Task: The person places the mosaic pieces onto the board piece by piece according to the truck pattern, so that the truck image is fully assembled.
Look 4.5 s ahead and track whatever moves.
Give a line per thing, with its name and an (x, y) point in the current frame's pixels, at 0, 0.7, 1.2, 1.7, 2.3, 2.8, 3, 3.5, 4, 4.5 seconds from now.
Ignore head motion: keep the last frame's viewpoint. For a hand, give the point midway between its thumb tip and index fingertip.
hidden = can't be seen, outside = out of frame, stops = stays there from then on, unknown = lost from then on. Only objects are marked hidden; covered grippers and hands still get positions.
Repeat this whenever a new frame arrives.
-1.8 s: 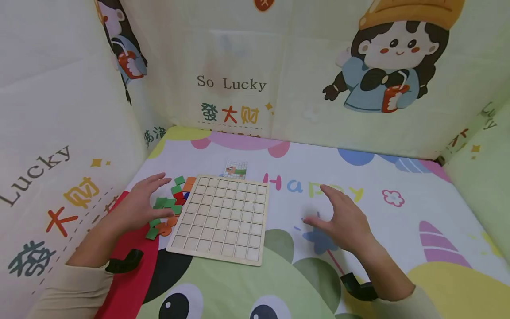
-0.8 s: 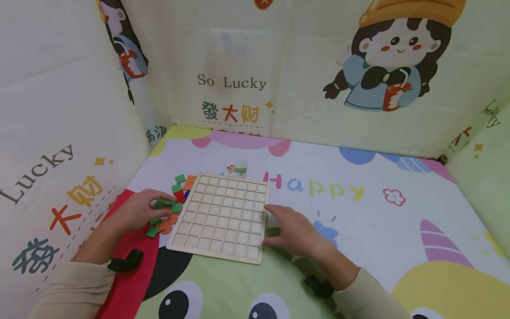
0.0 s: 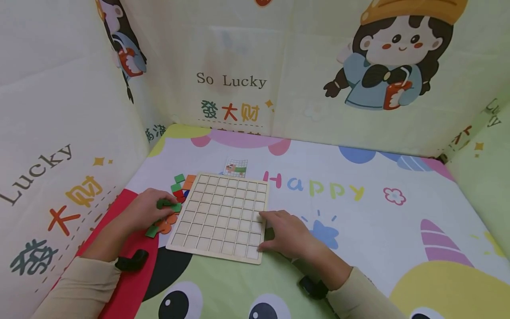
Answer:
green square mosaic tile: (177, 208) (177, 207) (181, 204) (207, 207) (229, 219) (244, 227) (248, 229) (252, 228) (256, 227) (258, 227)
left hand: (174, 212) (173, 212) (178, 209) (203, 211) (228, 222) (243, 230) (247, 231) (252, 230) (254, 230) (256, 230)

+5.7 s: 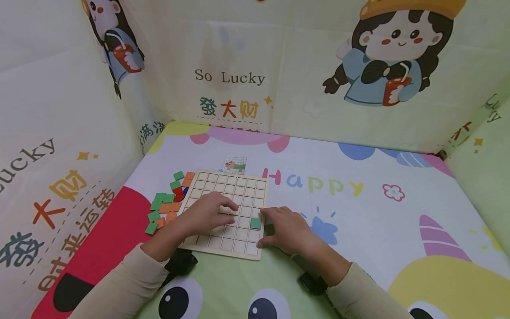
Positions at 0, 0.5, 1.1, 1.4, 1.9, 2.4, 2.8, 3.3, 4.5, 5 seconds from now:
green square mosaic tile: (151, 229) (151, 229) (151, 229) (151, 229) (151, 229) (151, 227) (147, 226) (148, 229) (214, 217) (232, 221)
left hand: (236, 217) (205, 204) (176, 198) (165, 197) (152, 205) (147, 225) (147, 231) (144, 233) (211, 217) (232, 219)

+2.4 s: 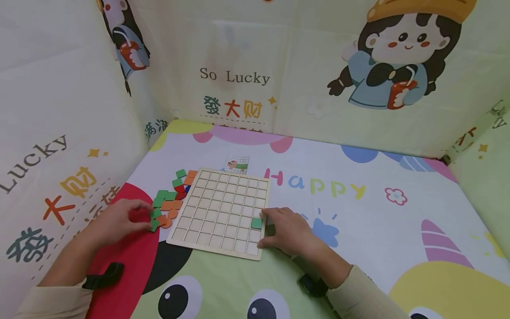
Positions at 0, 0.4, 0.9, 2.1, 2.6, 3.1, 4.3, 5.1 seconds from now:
green square mosaic tile: (154, 225) (151, 223) (152, 227) (216, 216) (234, 220) (240, 221) (244, 221) (247, 222)
left hand: (150, 222) (151, 229) (147, 230) (213, 216) (233, 219) (241, 220) (241, 222) (245, 224)

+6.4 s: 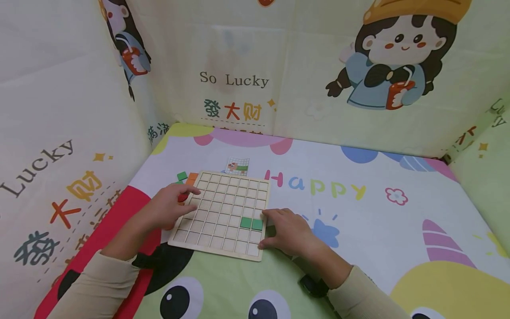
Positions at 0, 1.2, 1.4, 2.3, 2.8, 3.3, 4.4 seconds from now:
left hand: (196, 203) (163, 196) stops

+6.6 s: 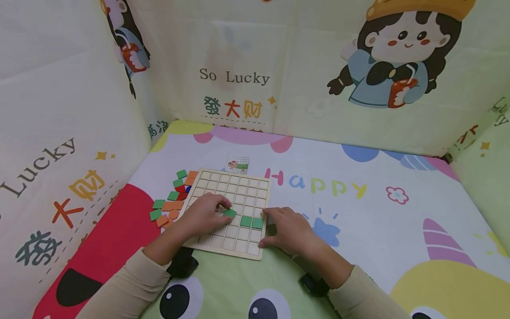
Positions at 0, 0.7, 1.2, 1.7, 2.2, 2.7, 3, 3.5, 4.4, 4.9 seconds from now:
left hand: (231, 216) (235, 219) (235, 220) (235, 220) (235, 220) (235, 221) (235, 220) (234, 220) (216, 206) (187, 193)

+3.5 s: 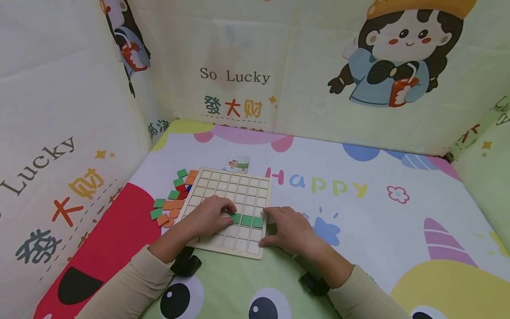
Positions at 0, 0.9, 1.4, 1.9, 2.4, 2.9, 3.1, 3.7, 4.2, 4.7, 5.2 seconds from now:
left hand: (234, 219) (216, 206) (187, 192) (174, 190) (167, 189) (168, 193) (169, 193) (170, 195) stops

